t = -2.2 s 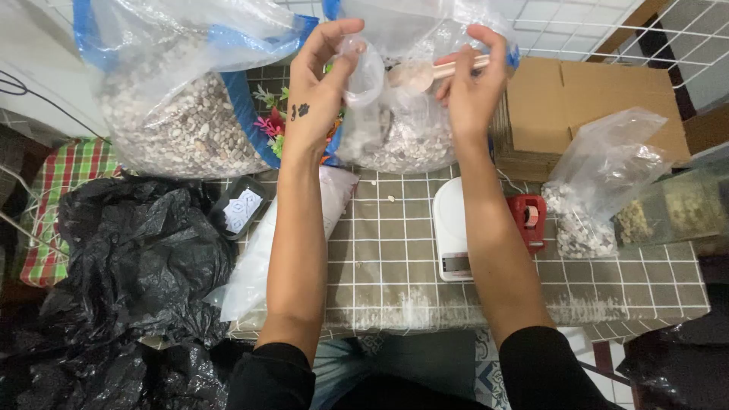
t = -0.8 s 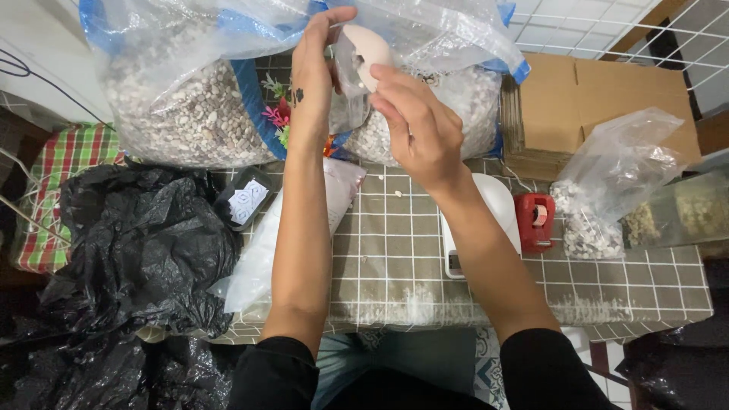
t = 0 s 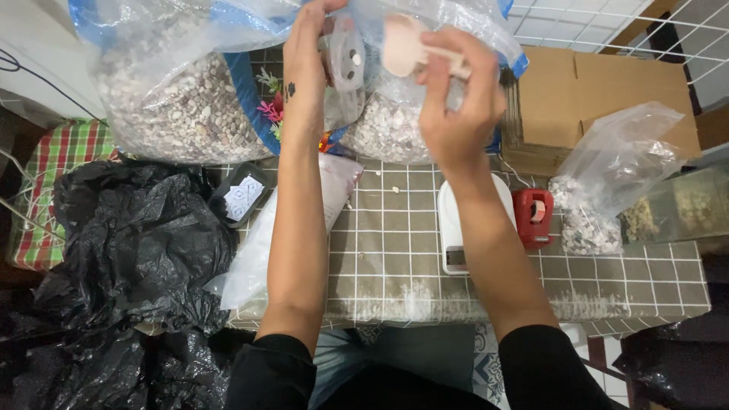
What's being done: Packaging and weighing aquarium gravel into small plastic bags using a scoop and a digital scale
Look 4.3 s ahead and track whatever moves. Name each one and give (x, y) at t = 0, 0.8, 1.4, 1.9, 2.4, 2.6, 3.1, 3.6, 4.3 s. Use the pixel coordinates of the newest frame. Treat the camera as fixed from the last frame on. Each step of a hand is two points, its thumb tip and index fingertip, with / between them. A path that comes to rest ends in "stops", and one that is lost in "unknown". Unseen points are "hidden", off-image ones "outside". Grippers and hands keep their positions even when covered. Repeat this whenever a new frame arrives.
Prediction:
pale pink plastic scoop: (419, 51) (426, 57) (434, 71) (441, 83) stops
small clear plastic bag of gravel: (344, 77) (343, 58) (365, 80) (362, 120) (393, 137) (393, 150) (365, 117) (369, 142) (362, 150)
left hand: (311, 15)/(343, 10) (332, 26)/outside (367, 35)/(375, 6) (365, 29)/(372, 12) (392, 70)/(389, 34) (418, 136)/(405, 99) (372, 45)/(360, 64) (340, 98)/(329, 86) (334, 122)/(322, 96)
right hand: (439, 53)/(444, 40) (405, 65)/(416, 47) (391, 76)/(394, 68) (358, 144)/(373, 35) (408, 137)/(397, 141) (418, 150)/(430, 144) (370, 102)/(379, 92) (368, 99)/(364, 98) (366, 126)/(360, 115)

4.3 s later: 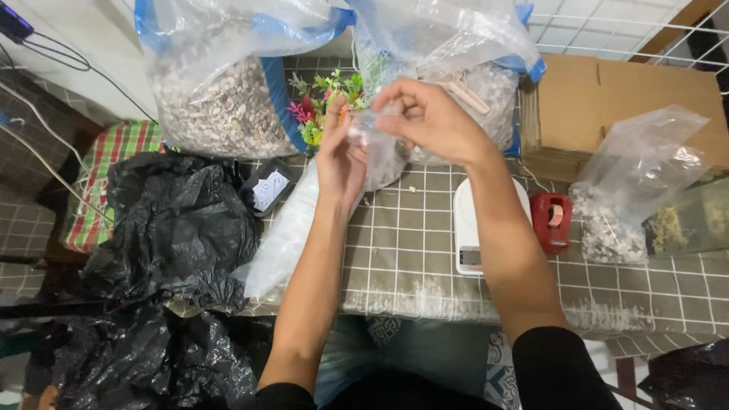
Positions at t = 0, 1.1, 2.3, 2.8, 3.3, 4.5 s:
small clear plastic bag of gravel: (378, 148) (380, 148) (380, 155) (372, 146) (367, 156) (368, 163)
left hand: (353, 122)/(344, 99) (393, 147)/(384, 127) (367, 125)/(368, 155) (354, 123)/(358, 129) (353, 126)/(346, 122) (350, 123)/(341, 110)
right hand: (382, 125)/(377, 115) (399, 123)/(386, 130) (390, 112)/(375, 108) (373, 113)/(356, 102) (366, 126)/(356, 120) (370, 130)/(362, 136)

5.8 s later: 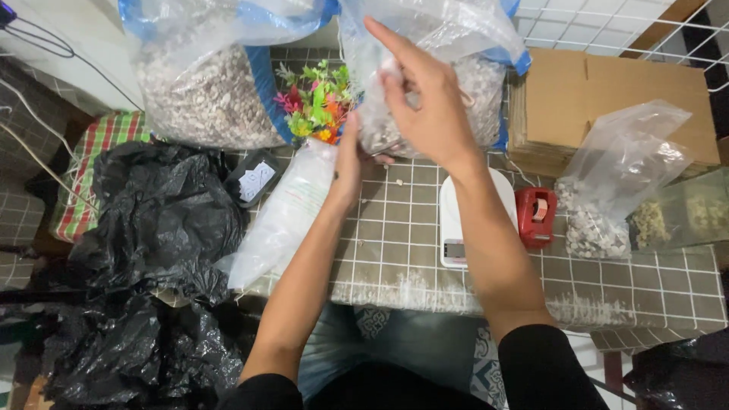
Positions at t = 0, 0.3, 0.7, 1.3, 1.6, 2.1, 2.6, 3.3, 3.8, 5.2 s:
pale pink plastic scoop: hidden hidden (439, 72) (470, 57) (458, 48) (457, 30) (431, 56) (441, 60) (489, 45) (365, 50)
small clear plastic bag of gravel: (380, 114) (374, 112) (334, 96) (348, 99) (351, 97) (352, 98) (350, 100) (345, 98) (351, 99) (350, 103)
left hand: (352, 114)/(383, 109) (391, 142)/(365, 105) (362, 124)/(339, 112) (361, 132)/(341, 108) (367, 128)/(340, 104) (365, 129)/(343, 106) (364, 128)/(342, 107) (360, 124)/(344, 111) (361, 128)/(340, 107) (362, 129)/(337, 104)
right hand: (380, 78)/(373, 23) (381, 84)/(364, 53) (434, 90)/(449, 83) (493, 62)/(496, 53) (486, 26)/(480, 18) (479, 27)/(473, 25) (442, 33)/(443, 48) (473, 39)/(462, 43) (529, 32)/(526, 26) (400, 71)/(400, 43)

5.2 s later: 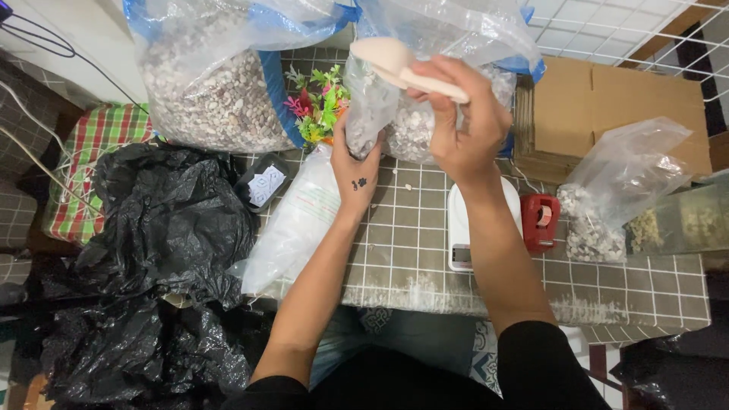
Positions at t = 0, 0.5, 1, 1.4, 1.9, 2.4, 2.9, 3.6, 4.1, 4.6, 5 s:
pale pink plastic scoop: (406, 71) (473, 53) (458, 63) (465, 67) (541, 47) (452, 59) (402, 78) (433, 68) (424, 93) hidden hidden
small clear plastic bag of gravel: (368, 108) (344, 104) (348, 103) (351, 103) (362, 104) (370, 110) (363, 112) (348, 105) (405, 160) (494, 214) (519, 255)
left hand: (379, 134)/(355, 109) (369, 127)/(345, 108) (369, 127)/(342, 107) (370, 128)/(342, 108) (375, 130)/(349, 106) (376, 135)/(355, 106) (378, 131)/(346, 104) (375, 129)/(349, 109) (416, 174)/(405, 141) (460, 220)/(462, 198) (507, 244)/(503, 225)
right hand: (436, 90)/(437, 63) (504, 41)/(495, 34) (484, 45)/(477, 48) (499, 46)/(491, 45) (601, 34)/(589, 32) (502, 45)/(497, 36) (435, 86)/(436, 60) (430, 97)/(427, 84) (456, 154)/(433, 148) (475, 225)/(489, 198) (519, 224)/(518, 217)

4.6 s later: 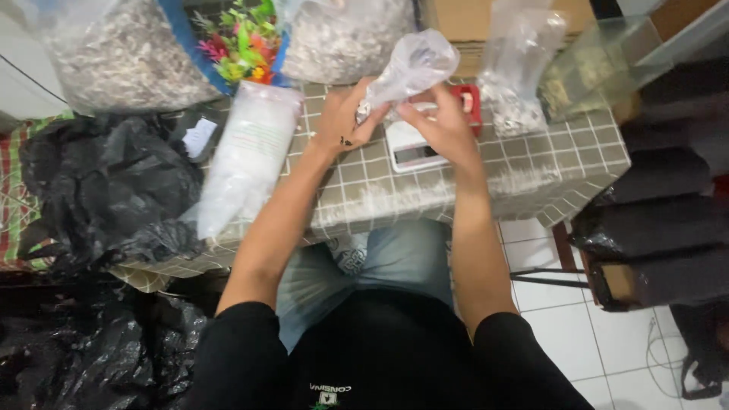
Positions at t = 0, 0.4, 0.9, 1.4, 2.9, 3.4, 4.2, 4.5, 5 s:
pale pink plastic scoop: hidden hidden hidden hidden hidden (460, 9) (482, 102) (505, 95) (482, 103)
small clear plastic bag of gravel: (406, 75) (433, 100) (443, 77) (418, 81) (418, 81) (418, 81) (441, 45) (462, 99) (455, 104)
left hand: (386, 104)/(383, 85) (425, 102)/(420, 90) (433, 108)/(422, 57) (394, 92)/(394, 68) (322, 128)/(331, 110) (359, 120)/(366, 106) (430, 5)/(439, 3) (446, 90)/(465, 94) (460, 80)/(456, 67)
right hand: (400, 105)/(408, 80) (437, 93)/(436, 88) (461, 93)/(469, 69) (469, 94)/(461, 89) outside/(354, 6) (507, 27)/(506, 17) (537, 80)/(520, 83) (542, 81)/(532, 82) (521, 93)/(511, 96)

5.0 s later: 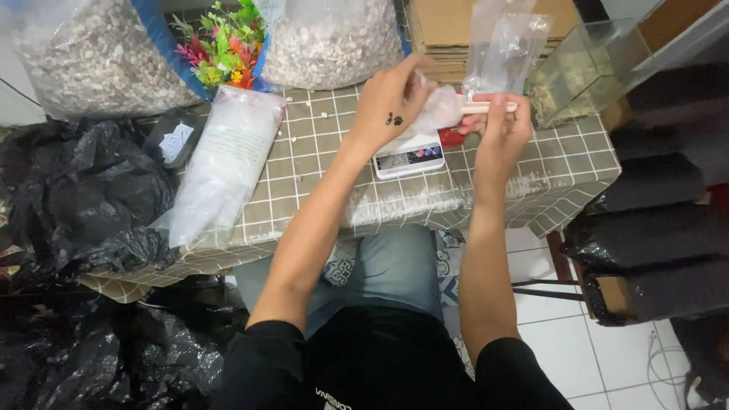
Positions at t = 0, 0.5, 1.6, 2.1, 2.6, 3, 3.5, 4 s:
pale pink plastic scoop: (461, 107) (495, 92) (437, 112) (443, 96) (441, 95) (434, 104) (433, 102) (463, 98)
small clear plastic bag of gravel: (431, 107) (418, 86) (405, 106) (421, 109) (401, 98) (402, 105) (400, 105) (409, 101)
left hand: (438, 83)/(434, 70) (402, 68)/(404, 58) (396, 71)/(399, 74) (423, 84)/(429, 83) (403, 124)/(392, 74) (401, 127)/(391, 78) (396, 123)/(388, 74) (393, 114)/(387, 82)
right hand: (500, 96)/(491, 99) (524, 92)/(519, 86) (469, 120)/(459, 108) (454, 92)/(430, 83) (451, 94)/(450, 89) (438, 100)/(436, 103) (443, 93)/(438, 98) (473, 94)/(469, 95)

